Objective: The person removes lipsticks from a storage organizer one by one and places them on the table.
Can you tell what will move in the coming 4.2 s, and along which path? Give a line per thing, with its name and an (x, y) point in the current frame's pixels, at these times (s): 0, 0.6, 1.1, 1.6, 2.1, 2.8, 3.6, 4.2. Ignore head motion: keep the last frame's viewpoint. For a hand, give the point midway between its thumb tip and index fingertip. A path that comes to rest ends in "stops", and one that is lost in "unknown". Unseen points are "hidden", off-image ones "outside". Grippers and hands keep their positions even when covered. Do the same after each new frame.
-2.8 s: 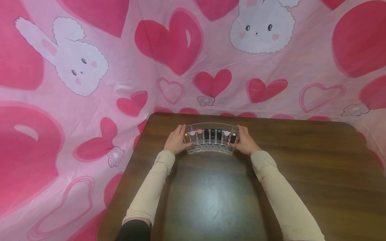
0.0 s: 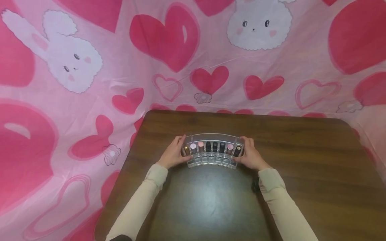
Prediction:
right hand: (238, 149) (239, 153) (239, 155) (239, 154) (240, 155) (238, 158) stops

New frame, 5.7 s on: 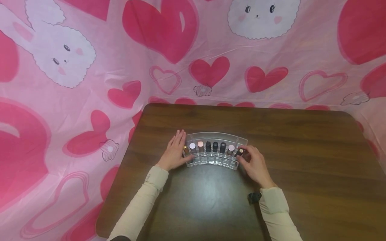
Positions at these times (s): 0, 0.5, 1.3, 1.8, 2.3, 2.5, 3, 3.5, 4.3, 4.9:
black lipstick with gold top: (240, 153) (241, 151) (244, 149) (249, 147) (255, 147) (257, 147) (261, 147) (262, 148) (258, 148) (256, 147)
right hand: (239, 154) (241, 152) (244, 150) (248, 148) (254, 147) (257, 146) (262, 146) (263, 147) (259, 147) (257, 147)

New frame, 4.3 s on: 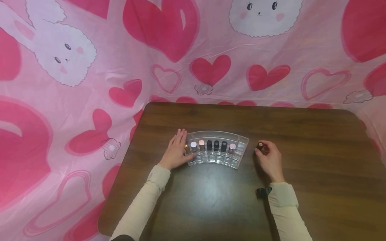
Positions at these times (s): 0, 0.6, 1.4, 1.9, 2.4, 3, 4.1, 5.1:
right hand: (260, 146) (259, 146) (259, 147) (259, 147) (259, 146) (259, 142) (260, 135) (236, 149)

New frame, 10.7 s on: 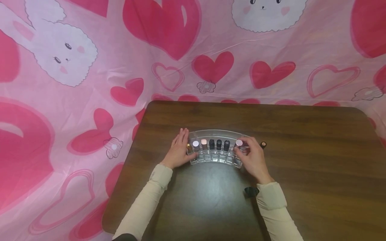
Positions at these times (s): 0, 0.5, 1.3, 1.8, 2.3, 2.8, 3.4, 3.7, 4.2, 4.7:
pink lipstick with round cap: (239, 145) (241, 144) (247, 143) (251, 144) (255, 144) (260, 145) (266, 145) (271, 146) (277, 147) (281, 147)
right hand: (237, 146) (240, 146) (246, 145) (250, 146) (255, 145) (260, 145) (265, 146) (270, 147) (275, 147) (280, 147)

